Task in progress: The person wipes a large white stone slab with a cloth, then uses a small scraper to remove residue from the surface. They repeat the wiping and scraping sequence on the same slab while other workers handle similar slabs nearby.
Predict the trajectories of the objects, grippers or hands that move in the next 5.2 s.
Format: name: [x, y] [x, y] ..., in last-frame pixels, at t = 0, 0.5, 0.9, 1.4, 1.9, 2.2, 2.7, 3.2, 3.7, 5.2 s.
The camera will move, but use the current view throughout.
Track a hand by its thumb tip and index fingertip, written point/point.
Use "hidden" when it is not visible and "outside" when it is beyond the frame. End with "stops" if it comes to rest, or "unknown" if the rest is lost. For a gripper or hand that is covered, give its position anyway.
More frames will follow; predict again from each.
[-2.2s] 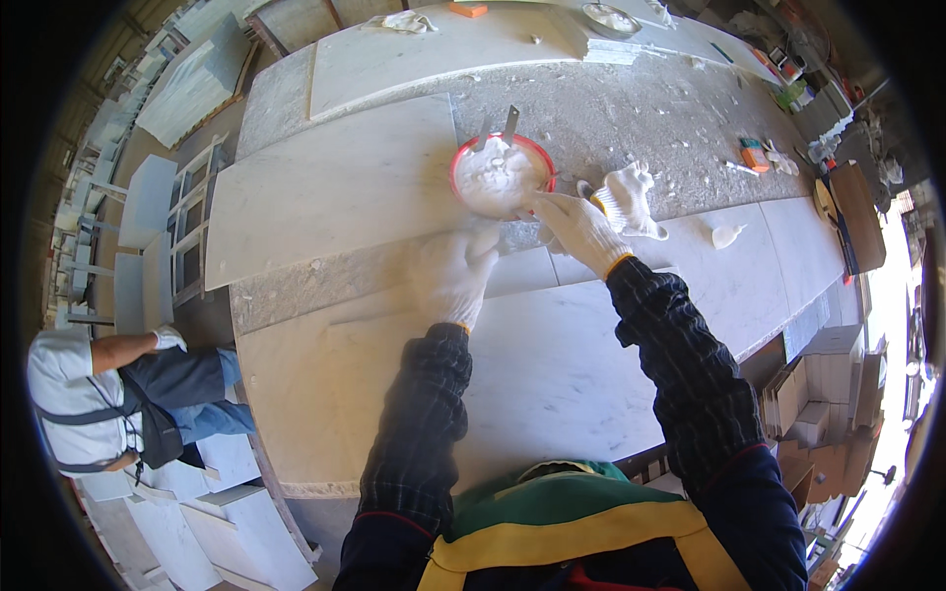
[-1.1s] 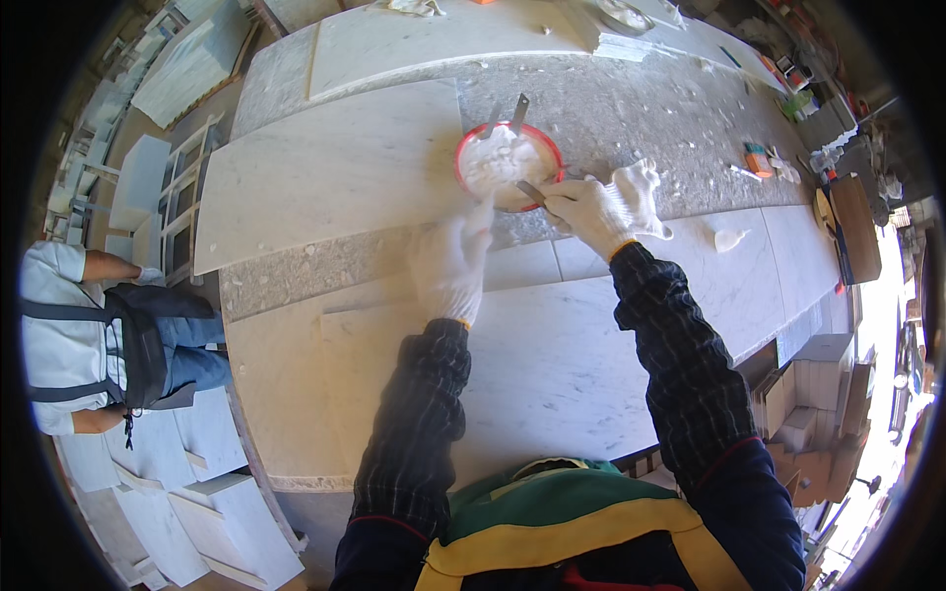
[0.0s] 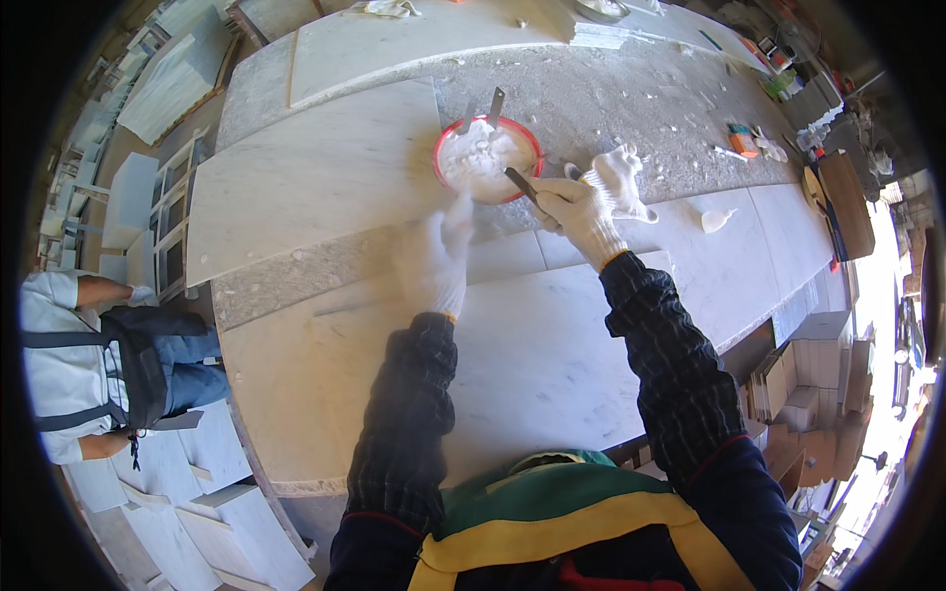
small metal scraper blade: [522, 185] [669, 307] [670, 354] [655, 335] [659, 337] [658, 336] [660, 335] [665, 323] [672, 328] [695, 290]
small white glue bottle with red label: [458, 214] [440, 215] [433, 258] [430, 271] [433, 273] [435, 273] [438, 279] [463, 326] [464, 323] [190, 408]
left hand: [469, 226]/[438, 216] [451, 230]/[421, 218] [448, 268]/[422, 258] [445, 281]/[417, 269] [447, 283]/[415, 269] [448, 286]/[416, 271] [453, 295]/[420, 282] [475, 335]/[447, 326] [476, 336]/[452, 330] [198, 408]/[195, 411]
right hand: [541, 197]/[528, 191] [683, 326]/[674, 313] [680, 373]/[674, 358] [667, 348]/[659, 332] [664, 351]/[664, 333] [665, 350]/[664, 334] [669, 354]/[669, 335] [679, 340]/[675, 323] [686, 348]/[672, 330] [691, 296]/[688, 279]

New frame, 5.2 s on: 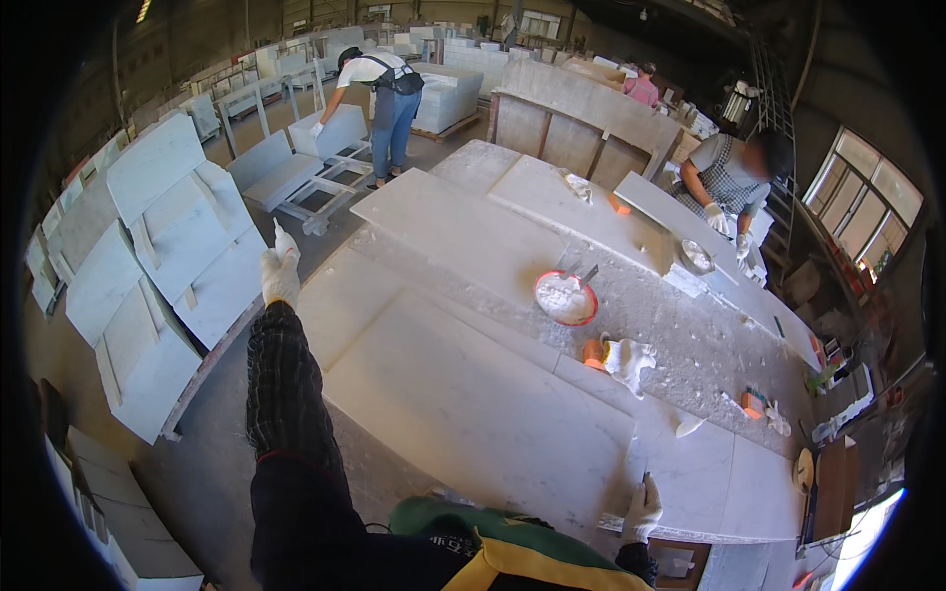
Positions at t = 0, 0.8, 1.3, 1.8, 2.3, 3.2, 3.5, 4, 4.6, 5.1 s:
small metal scraper blade: [646, 486] [663, 476] [661, 464] [661, 464] [661, 463] [661, 464] [661, 463] [664, 467] [664, 473] [669, 466]
small white glue bottle with red label: [284, 244] [527, 428] [567, 445] [568, 445] [571, 444] [573, 442] [571, 442] [499, 357] [331, 227] [473, 370]
left hand: [289, 249]/[280, 250] [520, 436]/[513, 416] [556, 448]/[564, 431] [561, 447]/[563, 432] [566, 447]/[566, 434] [570, 445]/[564, 434] [567, 446]/[562, 432] [500, 365]/[498, 352] [336, 240]/[334, 233] [477, 378]/[476, 361]
right hand: [640, 488]/[645, 477] [658, 481]/[666, 474] [653, 478]/[663, 471] [653, 477]/[662, 471] [652, 477]/[662, 470] [652, 476]/[661, 470] [652, 476]/[662, 470] [658, 480]/[664, 473] [659, 484]/[668, 477] [663, 476]/[670, 469]

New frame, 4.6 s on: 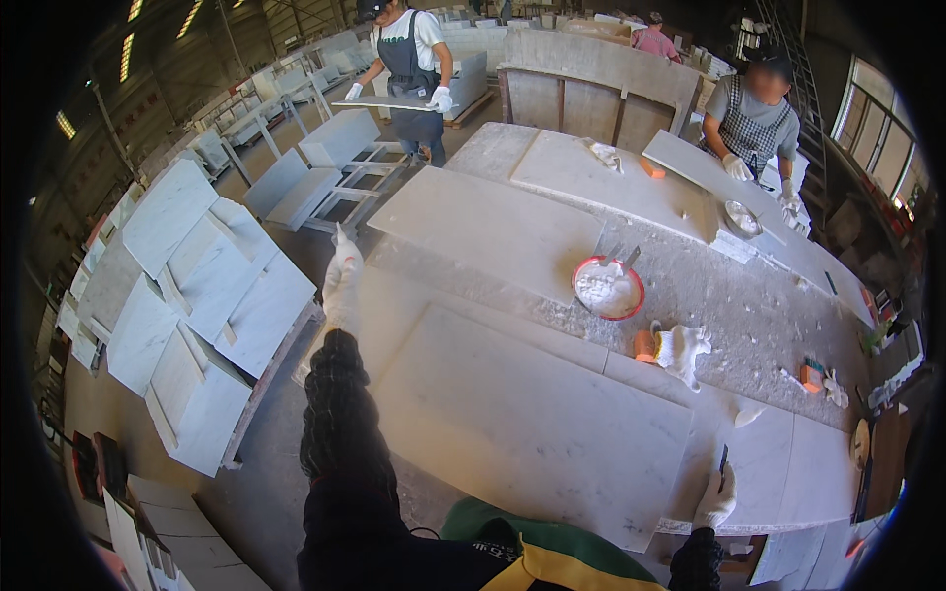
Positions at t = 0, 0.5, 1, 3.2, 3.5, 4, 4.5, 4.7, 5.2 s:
small white glue bottle with red label: [346, 250] [509, 388] [499, 423] [201, 430] [293, 358] [554, 338] [592, 328] [589, 327] [600, 327]
left hand: [353, 263]/[352, 255] [519, 393]/[517, 373] [510, 421]/[509, 401] [204, 420]/[207, 419] [298, 353]/[297, 340] [546, 342]/[540, 330] [579, 333]/[575, 327] [574, 332]/[572, 326] [567, 406]/[573, 372]

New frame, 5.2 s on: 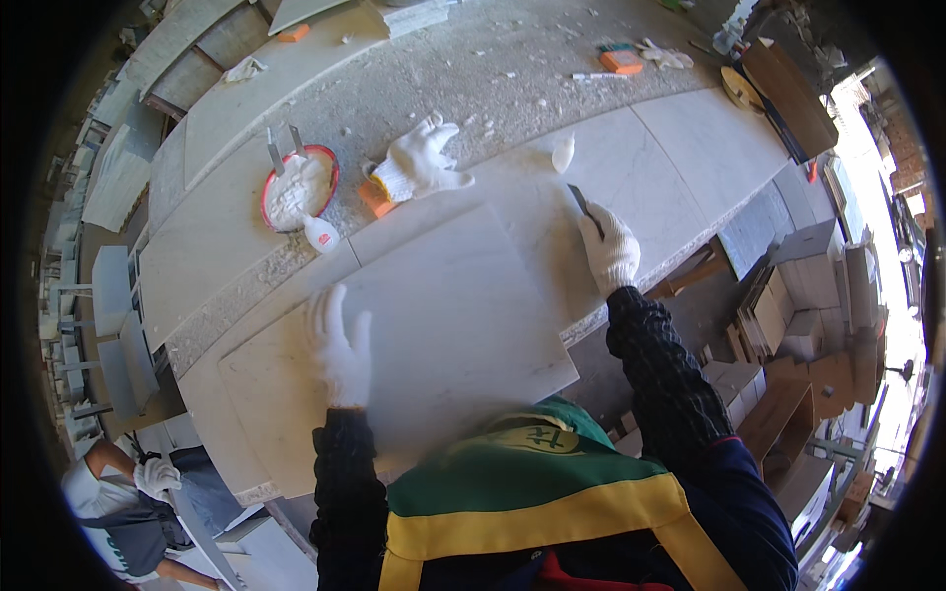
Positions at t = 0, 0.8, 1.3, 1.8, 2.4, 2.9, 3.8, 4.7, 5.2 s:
small metal scraper blade: [581, 202] [576, 199] [576, 199] [575, 198] [579, 199] [536, 272] [542, 242] [511, 279] [496, 265]
left hand: [374, 319]/[345, 289] [497, 260]/[470, 214] [542, 320]/[539, 274] [517, 324]/[487, 272] [414, 291]/[383, 256] [372, 316]/[346, 288] [480, 339]/[473, 296] [434, 262]/[420, 226] [433, 260]/[419, 227]
right hand: [584, 220]/[591, 207] [581, 218]/[587, 205] [580, 217]/[585, 204] [580, 218]/[585, 205] [583, 217]/[589, 205] [528, 293]/[537, 264] [529, 274]/[542, 241] [512, 299]/[512, 268] [496, 284]/[496, 255]

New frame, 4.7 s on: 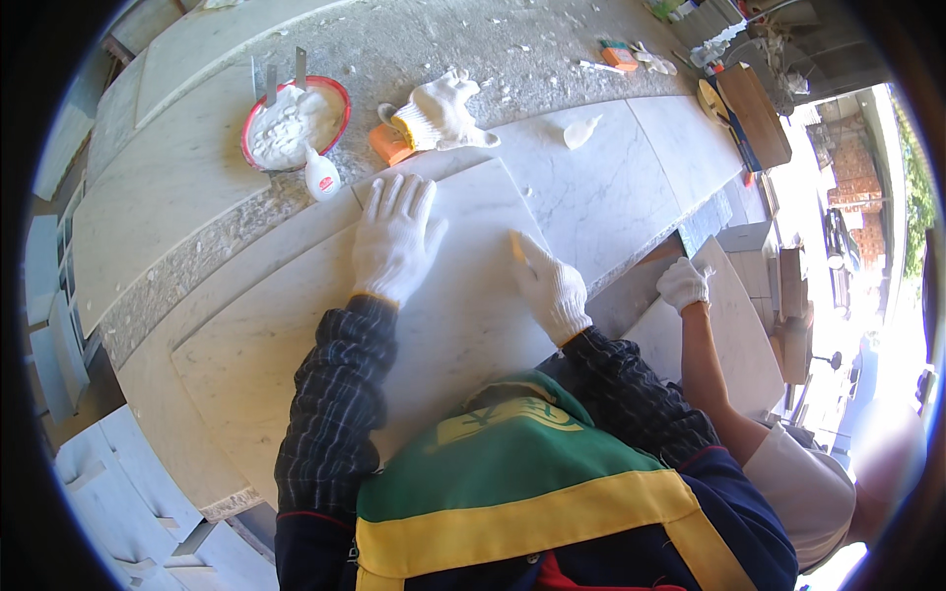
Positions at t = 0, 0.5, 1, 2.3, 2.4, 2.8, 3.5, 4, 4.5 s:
small metal scraper blade: [517, 245] [503, 230] [500, 235] [625, 299] [602, 306] [505, 233] [449, 210] [438, 240] [503, 315]
left hand: [440, 221]/[426, 182] [438, 220]/[424, 183] [438, 219]/[425, 181] [584, 404]/[593, 377] [569, 401]/[580, 373] [429, 376]/[425, 347] [397, 369]/[389, 346] [396, 368]/[388, 349] [387, 321]/[380, 297]
right hand: [518, 265]/[518, 234] [502, 249]/[502, 220] [508, 250]/[506, 222] [615, 322]/[632, 296] [599, 326]/[616, 296] [501, 253]/[500, 235] [447, 222]/[453, 211] [451, 239]/[445, 227] [517, 341]/[502, 312]

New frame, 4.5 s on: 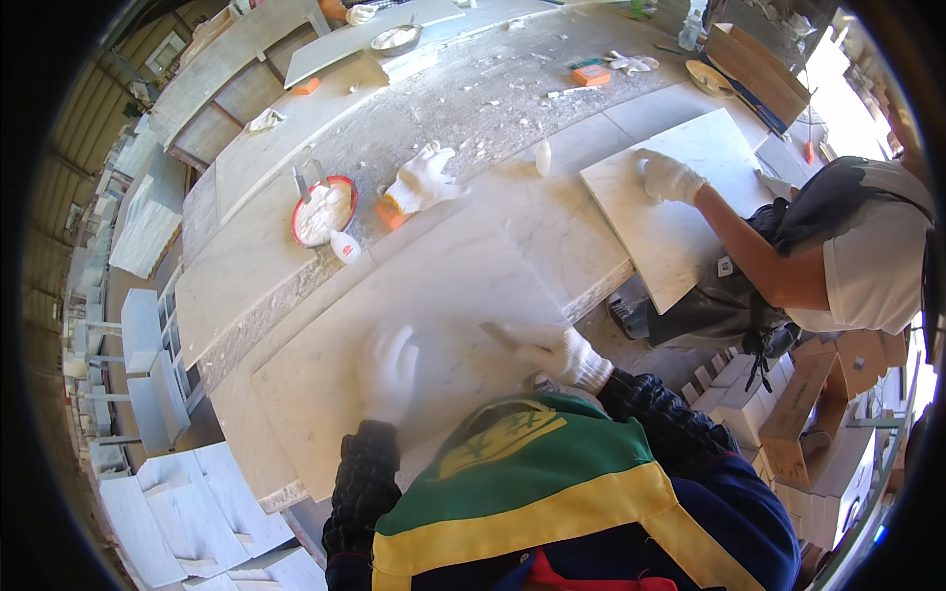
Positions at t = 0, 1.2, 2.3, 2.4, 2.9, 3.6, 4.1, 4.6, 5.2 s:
small metal scraper blade: [500, 335] [398, 213] [553, 354] [537, 346] [464, 307] hidden hidden hidden hidden
left hand: [408, 349]/[402, 331] [378, 314]/[370, 298] [377, 303]/[368, 287] [375, 302]/[367, 286] [377, 303]/[369, 289] [384, 305]/[376, 294] [383, 308]/[375, 297] [376, 304]/[369, 294] [374, 305]/[367, 293]
right hand: [515, 357]/[500, 333] [420, 236]/[413, 221] [566, 373]/[558, 355] [554, 368]/[549, 346] [479, 333]/[472, 299] [371, 213]/[378, 211] [343, 211]/[357, 211] [465, 319]/[455, 291] [510, 331]/[509, 295]

